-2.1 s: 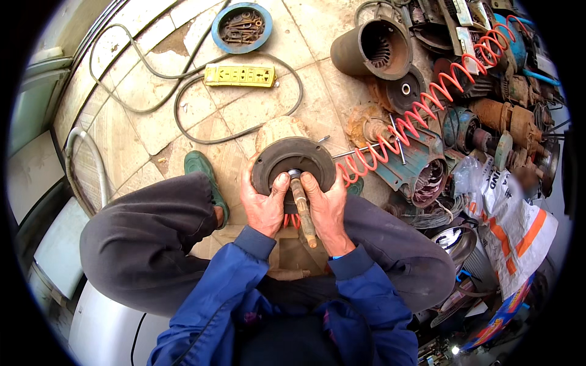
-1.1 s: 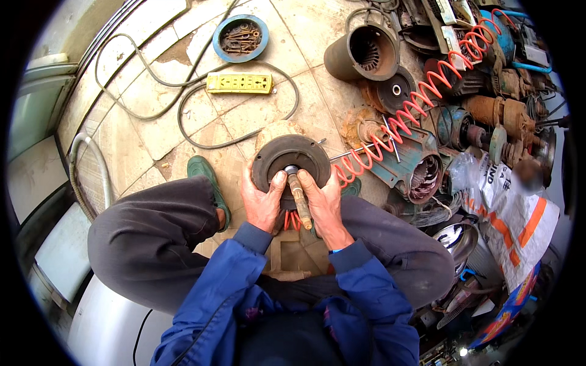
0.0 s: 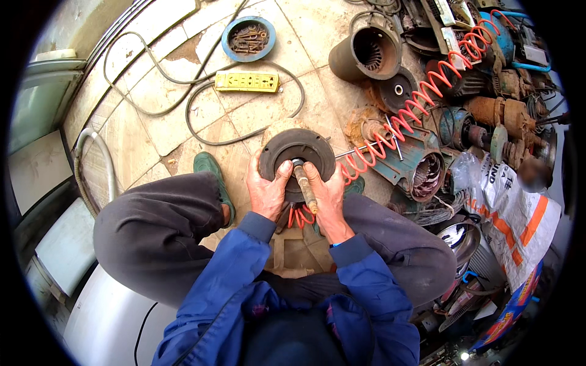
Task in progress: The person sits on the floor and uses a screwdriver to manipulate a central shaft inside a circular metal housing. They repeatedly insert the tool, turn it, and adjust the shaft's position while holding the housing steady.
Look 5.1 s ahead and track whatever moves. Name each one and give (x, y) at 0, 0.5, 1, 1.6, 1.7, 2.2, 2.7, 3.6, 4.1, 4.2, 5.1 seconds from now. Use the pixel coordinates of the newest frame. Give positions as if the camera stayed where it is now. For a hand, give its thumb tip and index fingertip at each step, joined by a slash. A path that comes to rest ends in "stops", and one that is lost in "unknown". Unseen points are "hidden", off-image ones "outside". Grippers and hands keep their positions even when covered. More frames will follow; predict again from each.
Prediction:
left hand: (290, 162)/(269, 146) (289, 163)/(269, 146) (290, 162)/(272, 147) (291, 162)/(272, 145) (291, 163)/(272, 147) (290, 164)/(270, 148) (293, 166)/(269, 148) (292, 167)/(269, 148) (291, 168)/(268, 149) (290, 167)/(270, 149) (273, 152)/(274, 146)
right hand: (306, 163)/(318, 153) (306, 161)/(318, 155) (306, 162)/(316, 152) (308, 161)/(317, 153) (308, 161)/(317, 154) (306, 161)/(316, 153) (308, 161)/(318, 154) (309, 166)/(318, 154) (307, 166)/(317, 153) (308, 166)/(317, 154) (298, 176)/(304, 163)

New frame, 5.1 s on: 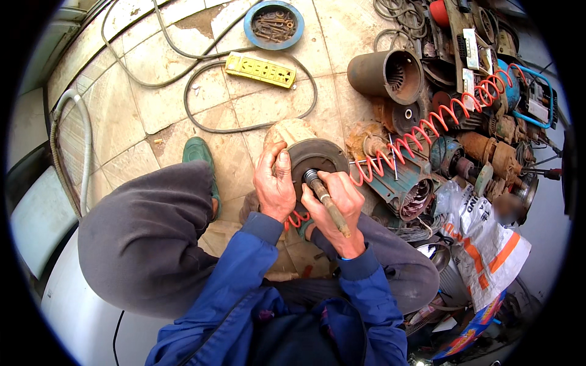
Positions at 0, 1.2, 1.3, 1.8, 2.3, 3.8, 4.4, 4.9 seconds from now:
left hand: (283, 154)/(282, 147) (284, 155)/(284, 148) (282, 156)/(281, 149) (282, 154)/(283, 147) (305, 179)/(265, 156) (309, 186)/(274, 160) (309, 186)/(275, 161) (303, 181)/(273, 158)
right hand: (309, 185)/(319, 174) (310, 187)/(322, 174) (308, 188)/(318, 175) (307, 189)/(315, 178) (328, 172)/(341, 159) (324, 179)/(333, 164) (324, 178)/(334, 161) (322, 175)/(328, 164)

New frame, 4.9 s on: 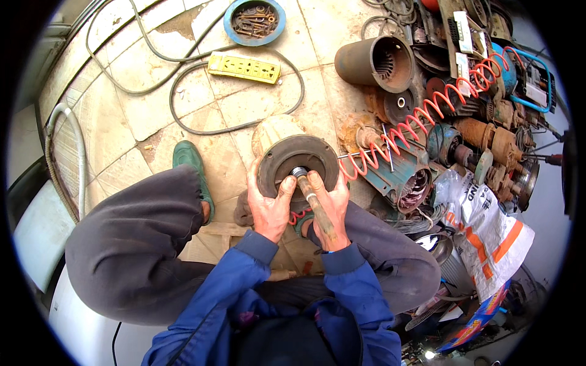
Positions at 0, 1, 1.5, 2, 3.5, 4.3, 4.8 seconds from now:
round metal motor housing with shaft: (298, 167) (284, 162) (292, 162) (296, 159) stops
orange-handled air blow gun: hidden hidden (370, 197) (332, 238) (329, 232) (325, 230) (328, 227)
red coiled air hose: (421, 116) (421, 116) (424, 139) (436, 152) stops
left hand: (292, 179)/(261, 156) (276, 165)/(258, 146) (286, 162)/(264, 142) (292, 161)/(264, 141) (294, 165)/(266, 142) (288, 160)/(265, 140) (289, 163)/(268, 142)
right hand: (311, 171)/(318, 159) (268, 175)/(284, 166) (365, 210)/(373, 201) (326, 256)/(341, 252) (321, 247)/(339, 247) (318, 245)/(336, 244) (320, 242)/(337, 244)

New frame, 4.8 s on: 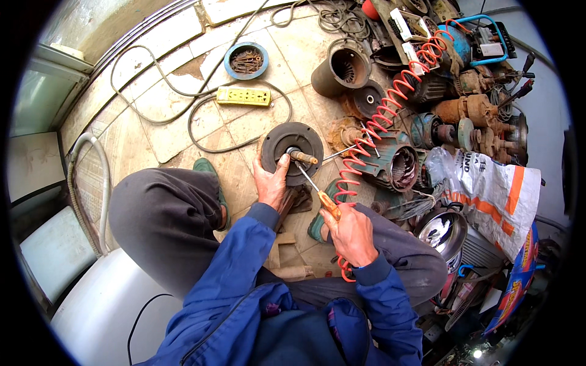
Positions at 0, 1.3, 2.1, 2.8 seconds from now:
orange-handled air blow gun: (328, 203) (325, 205) (347, 196) (284, 191)
red coiled air hose: (386, 109) (385, 112) (392, 120) (390, 108)
left hand: (285, 154)/(268, 145) (282, 149)/(268, 145) (290, 162)/(289, 146) (269, 185)/(264, 174)
right hand: (321, 212)/(339, 218) (320, 214)/(337, 219) (342, 205)/(353, 210) (295, 168)/(302, 146)

